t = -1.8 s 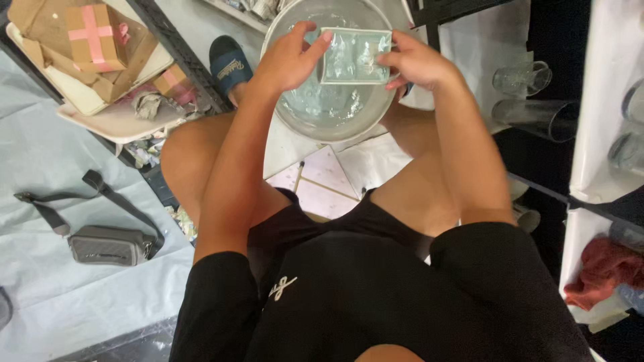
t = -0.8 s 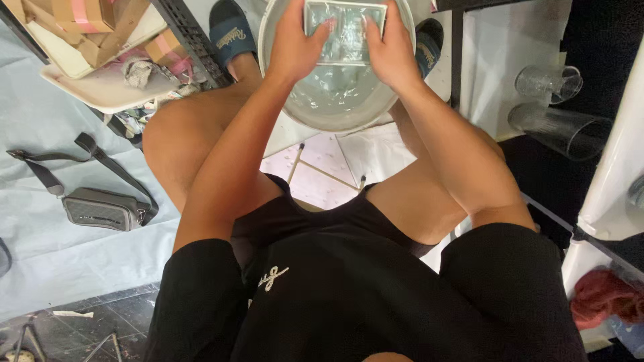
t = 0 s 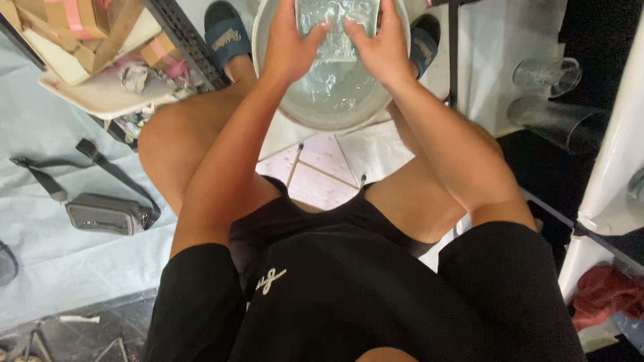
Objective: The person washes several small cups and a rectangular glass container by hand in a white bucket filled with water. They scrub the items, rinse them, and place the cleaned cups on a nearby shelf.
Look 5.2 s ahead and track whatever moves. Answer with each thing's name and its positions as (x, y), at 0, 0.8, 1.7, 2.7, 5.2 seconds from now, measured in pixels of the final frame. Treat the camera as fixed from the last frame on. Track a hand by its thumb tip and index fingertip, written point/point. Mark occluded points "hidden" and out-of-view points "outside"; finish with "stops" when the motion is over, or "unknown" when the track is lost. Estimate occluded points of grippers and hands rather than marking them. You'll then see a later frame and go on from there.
left hand: (326, 24)/outside (327, 40)/outside (327, 22)/outside (313, 29)/(301, 5) (327, 11)/(320, 15)
right hand: (349, 20)/outside (353, 23)/outside (352, 23)/outside (359, 14)/(374, 9) (370, 17)/(367, 18)

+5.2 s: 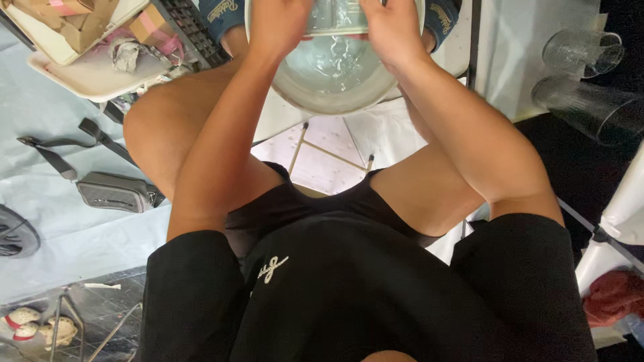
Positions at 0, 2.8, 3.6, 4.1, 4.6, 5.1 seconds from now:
rectangular pale green glass container: (335, 14) (332, 17) (330, 34) (331, 24) (335, 30) (335, 30)
left hand: outside (307, 48)/(298, 39) (297, 27)/(296, 16) (321, 28)/(295, 6) (317, 24)/outside (317, 12)/outside
right hand: outside outside (357, 21)/(344, 5) (362, 10)/outside outside/(356, 6) outside

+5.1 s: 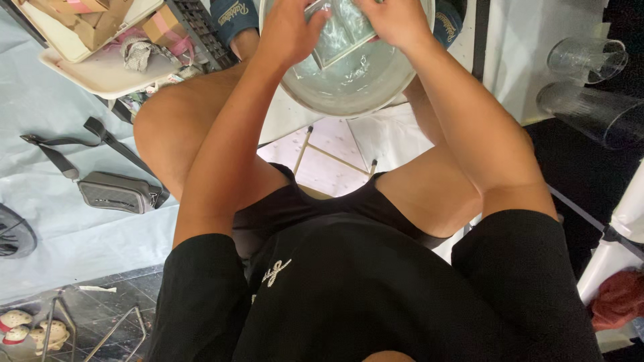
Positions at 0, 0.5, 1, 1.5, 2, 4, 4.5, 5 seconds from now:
rectangular pale green glass container: (342, 32) (336, 16) (351, 18) (351, 26) (342, 25) (347, 28) stops
left hand: (326, 14)/outside (317, 3)/(304, 7) (351, 14)/outside (336, 69)/(327, 23) (323, 53)/(315, 25) (331, 19)/(324, 8) unknown
right hand: outside outside (371, 0)/(374, 18) outside/(375, 10) (358, 22)/outside (368, 10)/(362, 10) (374, 2)/(374, 3) (374, 4)/(378, 14)

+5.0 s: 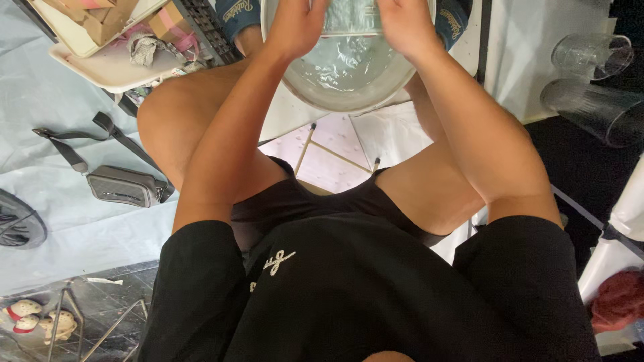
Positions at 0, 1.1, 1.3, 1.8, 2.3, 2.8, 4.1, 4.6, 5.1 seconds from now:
rectangular pale green glass container: (351, 15) (348, 16) (340, 17) (344, 27) (344, 8) (344, 23) (361, 23) (360, 13) (360, 10)
left hand: outside (320, 16)/(315, 11) (309, 10)/(307, 8) (314, 4)/(309, 9) (305, 13)/outside (305, 10)/outside (336, 4)/outside outside outside
right hand: outside/(380, 1) (373, 15)/(370, 16) (363, 2)/(372, 5) unknown

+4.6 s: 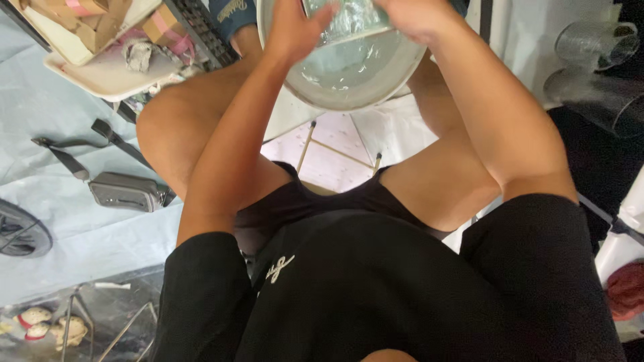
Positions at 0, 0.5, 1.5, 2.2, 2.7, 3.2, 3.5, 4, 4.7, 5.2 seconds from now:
rectangular pale green glass container: (352, 18) (352, 16) (355, 11) outside (334, 43) (364, 65) (407, 65) (403, 61) (509, 27) outside
left hand: (336, 6)/outside outside unknown
right hand: outside/(371, 8) outside outside unknown

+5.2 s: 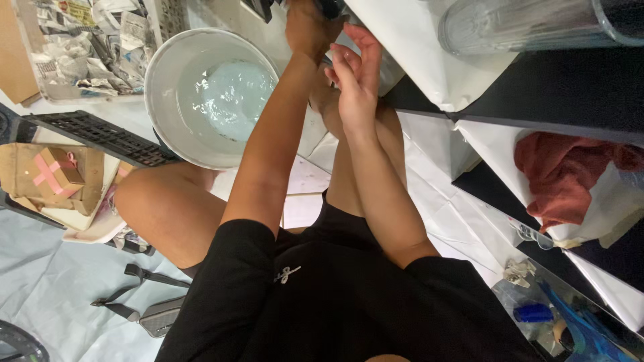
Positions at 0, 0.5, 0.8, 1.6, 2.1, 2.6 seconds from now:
rectangular pale green glass container: (330, 8) hidden hidden outside stops
small clear glass cup: hidden hidden hidden (353, 1) (154, 226) (156, 214)
right hand: (340, 57)/(354, 31) (360, 37)/(364, 14) outside (349, 20)/outside (173, 213)/(154, 216) (154, 221)/(121, 200)

